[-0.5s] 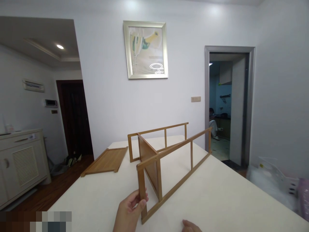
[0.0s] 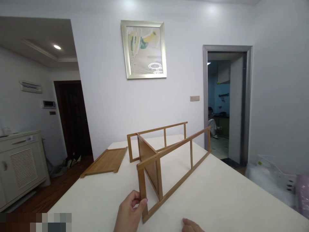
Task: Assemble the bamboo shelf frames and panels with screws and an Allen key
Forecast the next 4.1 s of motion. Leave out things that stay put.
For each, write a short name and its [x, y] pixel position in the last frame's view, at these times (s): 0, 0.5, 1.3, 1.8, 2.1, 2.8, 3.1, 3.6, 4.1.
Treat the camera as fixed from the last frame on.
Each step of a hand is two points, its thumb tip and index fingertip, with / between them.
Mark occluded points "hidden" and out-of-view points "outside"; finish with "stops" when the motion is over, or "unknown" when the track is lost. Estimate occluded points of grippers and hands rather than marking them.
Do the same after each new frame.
bamboo ladder-style side frame: [178, 170] [178, 169] [179, 167] [187, 174] [188, 174] [185, 170] [179, 170] [184, 170] [181, 169]
left hand: [147, 196]/[144, 202] [150, 204]/[149, 198] [148, 211]/[154, 193] [137, 217]/[148, 200] [142, 211]/[146, 197] [148, 198]/[141, 217] [146, 199]/[143, 218] [145, 192]/[139, 215] [143, 190]/[138, 211]

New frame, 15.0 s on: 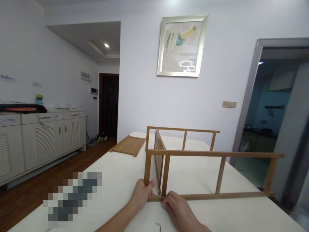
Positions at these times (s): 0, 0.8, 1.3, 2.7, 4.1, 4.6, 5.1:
bamboo ladder-style side frame: [208, 175] [210, 176] [212, 180] [212, 179] [210, 176] stops
right hand: [167, 202]/[164, 206] [166, 203]/[166, 204] [166, 204]/[167, 201] [165, 198]/[165, 200] stops

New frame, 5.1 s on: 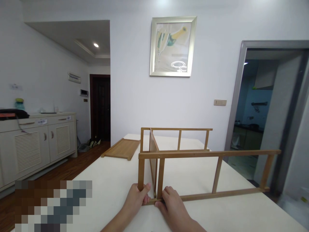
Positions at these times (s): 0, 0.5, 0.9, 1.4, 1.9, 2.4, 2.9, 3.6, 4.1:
silver Allen key: outside outside outside outside outside outside outside [163, 200] [161, 210]
left hand: [151, 182]/[146, 200] [154, 186]/[153, 192] [153, 188]/[153, 197] stops
right hand: [160, 201]/[161, 202] [160, 202]/[161, 203] [160, 204]/[161, 205] [160, 204]/[162, 205] [172, 201]/[167, 195] [163, 230]/outside [157, 230]/outside [171, 206]/[160, 198] [163, 211]/[158, 211]

